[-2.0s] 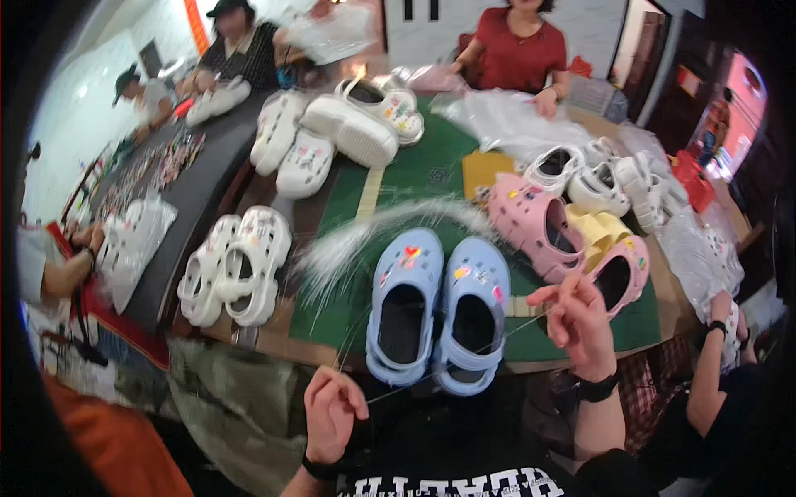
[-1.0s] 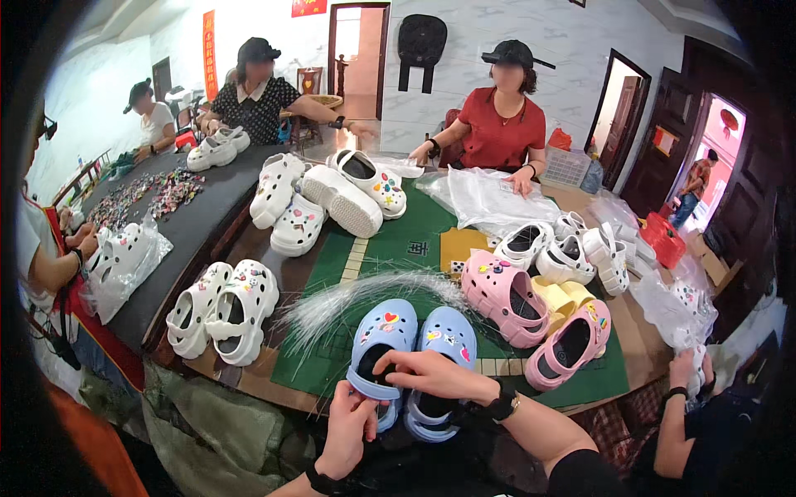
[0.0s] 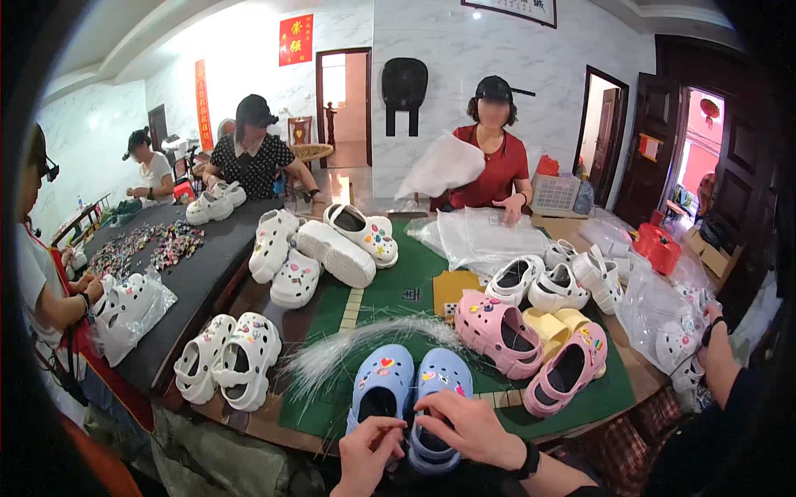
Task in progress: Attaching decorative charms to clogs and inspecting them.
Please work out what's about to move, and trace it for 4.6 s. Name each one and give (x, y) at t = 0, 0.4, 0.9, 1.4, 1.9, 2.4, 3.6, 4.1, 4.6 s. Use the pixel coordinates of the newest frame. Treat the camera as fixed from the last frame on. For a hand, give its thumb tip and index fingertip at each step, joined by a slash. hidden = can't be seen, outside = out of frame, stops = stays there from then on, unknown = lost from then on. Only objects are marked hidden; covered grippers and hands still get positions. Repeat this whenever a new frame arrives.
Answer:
thin clear plastic loop fastener: (409, 420) (402, 433) (418, 438) (401, 449) (396, 462) (401, 447) (400, 437) (398, 445) (397, 451)
left hand: (395, 429)/(399, 423) (410, 442)/(417, 441) (404, 443)/(408, 444) (417, 452)/(412, 441) (410, 453)/(408, 445) (387, 446)/(393, 435) (385, 441)/(390, 434) (387, 445)/(389, 438) (391, 452)/(388, 443)
right hand: (419, 424)/(419, 408) (398, 435)/(395, 397) (420, 424)/(424, 395) (422, 449)/(414, 443) (409, 464)/(400, 451) (412, 458)/(409, 446) (412, 451)/(402, 431) (418, 457)/(416, 438) (408, 458)/(406, 449)

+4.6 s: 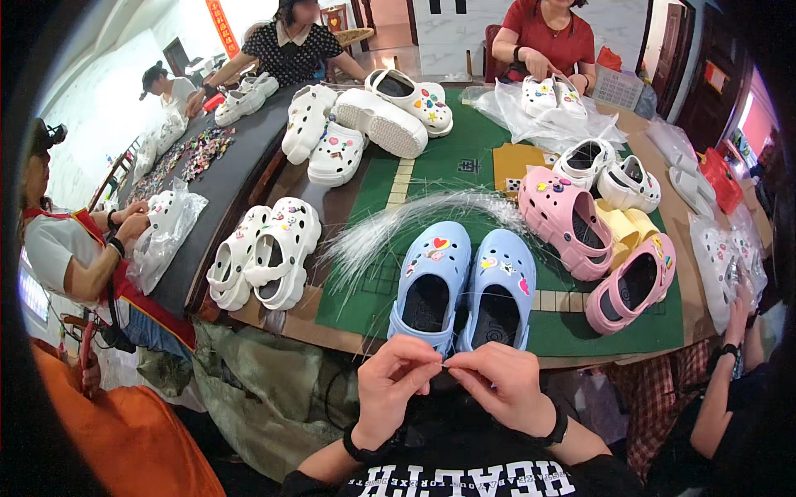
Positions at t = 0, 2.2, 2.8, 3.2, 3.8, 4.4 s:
pair of blue clogs with charms: (464, 288) (472, 294) (682, 124) (649, 160) (660, 172) (660, 172)
pair of white clogs with flower charms: (162, 217) (162, 217) (162, 217) (162, 217) (162, 217) (311, 190)
left hand: (436, 365)/(434, 353) (356, 345)/(365, 339) (370, 318)/(378, 314) (313, 288)/(320, 294) (235, 258)/(237, 254) (279, 187)/(277, 182)
right hand: (455, 374)/(455, 364) (457, 324)/(464, 304) (671, 113)/(676, 106) (669, 162)/(674, 162) unknown

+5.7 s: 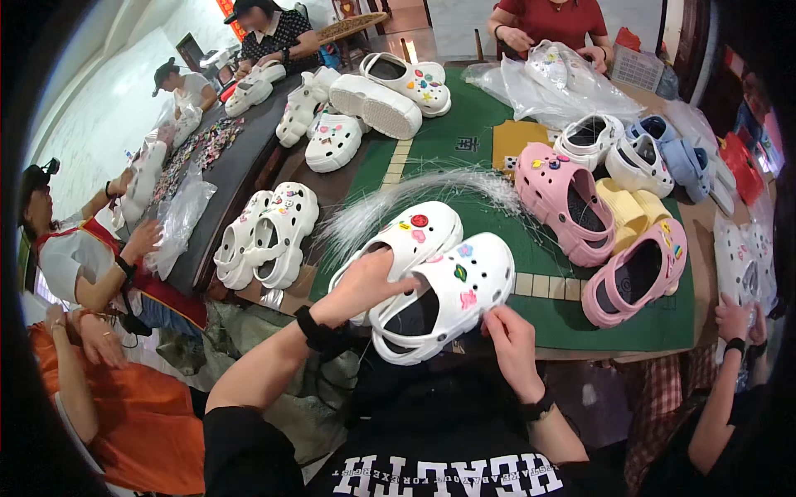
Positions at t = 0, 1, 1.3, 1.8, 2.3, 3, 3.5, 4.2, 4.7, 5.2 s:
pair of white clogs with flower charms: (429, 280) (427, 261) (432, 263) (429, 261) (429, 261) (431, 260) (425, 269) stops
thin clear plastic loop fastener: (485, 317) (439, 304) (443, 295) (409, 305) (366, 323) (375, 312) (378, 299) (409, 314) (448, 299) (449, 314)
left hand: (414, 280)/(399, 263) (433, 322)/(440, 306) (446, 321)/(450, 311) (361, 360)/(367, 347) (323, 343)/(336, 332) (372, 318)/(383, 316) (367, 317)/(379, 307) (406, 322)/(404, 306) (374, 288)/(374, 277) (444, 322)/(443, 305)
right hand: (491, 315)/(492, 325) (455, 300)/(452, 298) (459, 297)/(452, 295) (479, 257)/(472, 250) (387, 305)/(393, 297) (384, 310)/(381, 305) (384, 291)/(391, 283) (414, 325)/(417, 315) (511, 312)/(513, 304) (463, 320)/(474, 320)

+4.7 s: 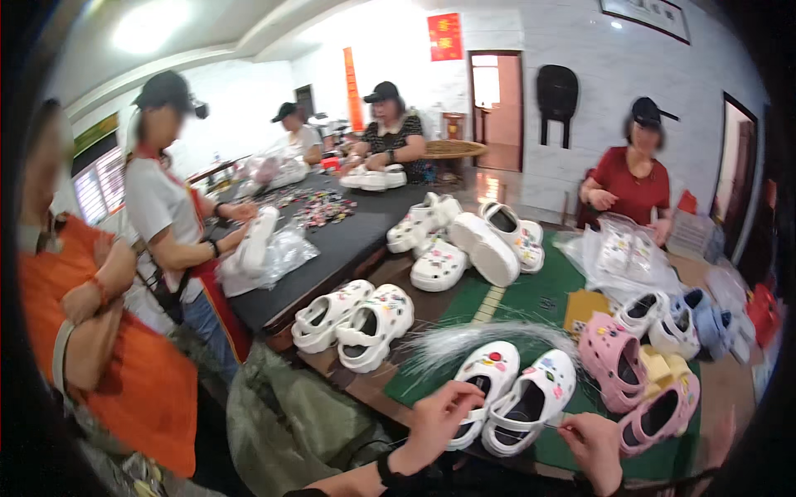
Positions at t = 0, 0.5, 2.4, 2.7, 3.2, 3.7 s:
thin clear plastic loop fastener: (522, 417) (523, 427) (487, 460) (489, 455) (499, 455) (511, 450)
left hand: (470, 398)/(473, 390) (513, 434)/(516, 421) (479, 482)/(488, 471) (480, 473)/(487, 458) (498, 476)/(500, 461) (377, 348)/(371, 319)
right hand: (562, 433)/(566, 427) (537, 430)/(542, 432) (477, 467)/(499, 422) (482, 462)/(496, 424) (504, 453)/(499, 436) (530, 433)/(523, 425)

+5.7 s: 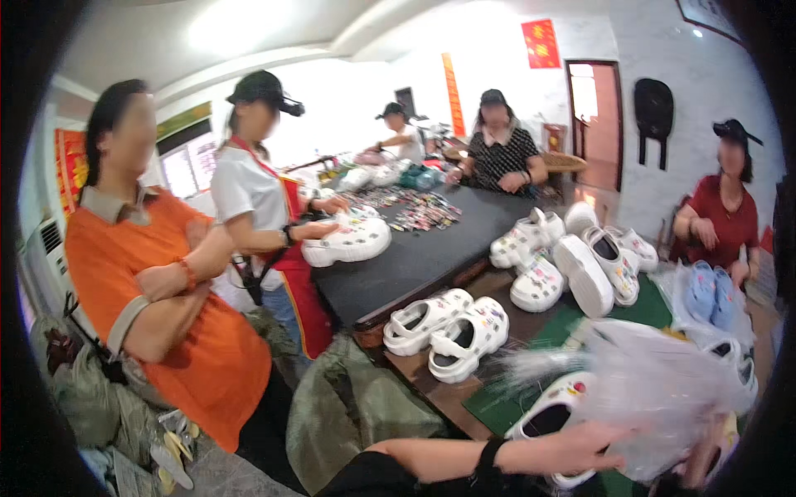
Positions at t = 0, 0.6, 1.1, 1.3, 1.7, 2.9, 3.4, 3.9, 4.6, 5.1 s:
pair of white clogs with flower charms: (553, 413) (553, 413) (553, 413) (553, 413) (553, 413) (575, 424) (582, 425) (627, 421) (742, 300) hidden
left hand: (614, 458)/(638, 427) (411, 432)/(419, 419) (434, 438)/(441, 422) (438, 433)/(446, 417) (461, 442)/(469, 431) (511, 405)/(516, 391) (376, 361)/(371, 351) (380, 400)/(381, 387) (419, 401)/(428, 398) (460, 404)/(465, 402)

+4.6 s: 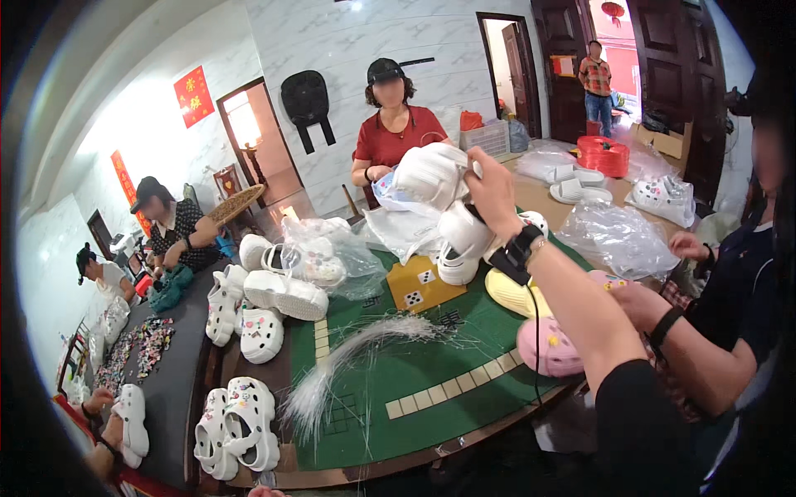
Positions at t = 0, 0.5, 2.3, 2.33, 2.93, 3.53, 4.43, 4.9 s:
pair of white clogs with flower charms: (442, 193) (536, 174) (511, 220) stops
pair of white clogs with cartoon charms: (236, 427) (236, 427) (238, 431) (238, 432) (230, 424) (405, 408) (386, 413) (383, 414)
thin clear plastic loop fastener: hidden hidden (368, 464) (370, 466) (436, 461) (468, 433) (421, 451) (422, 435)
left hand: outside/(270, 491) (282, 479)/(282, 475) (255, 463)/(236, 447) (255, 464)/(236, 447) (228, 452)/(213, 451) (421, 436)/(403, 419) (417, 465)/(414, 449) (430, 456)/(437, 435)
right hand: (467, 173)/(464, 155) (539, 162)/(533, 151) (400, 447)/(392, 451) (402, 450)/(393, 455) (449, 455)/(441, 461) (477, 425)/(468, 429) (423, 437)/(418, 432) (421, 424)/(420, 424)

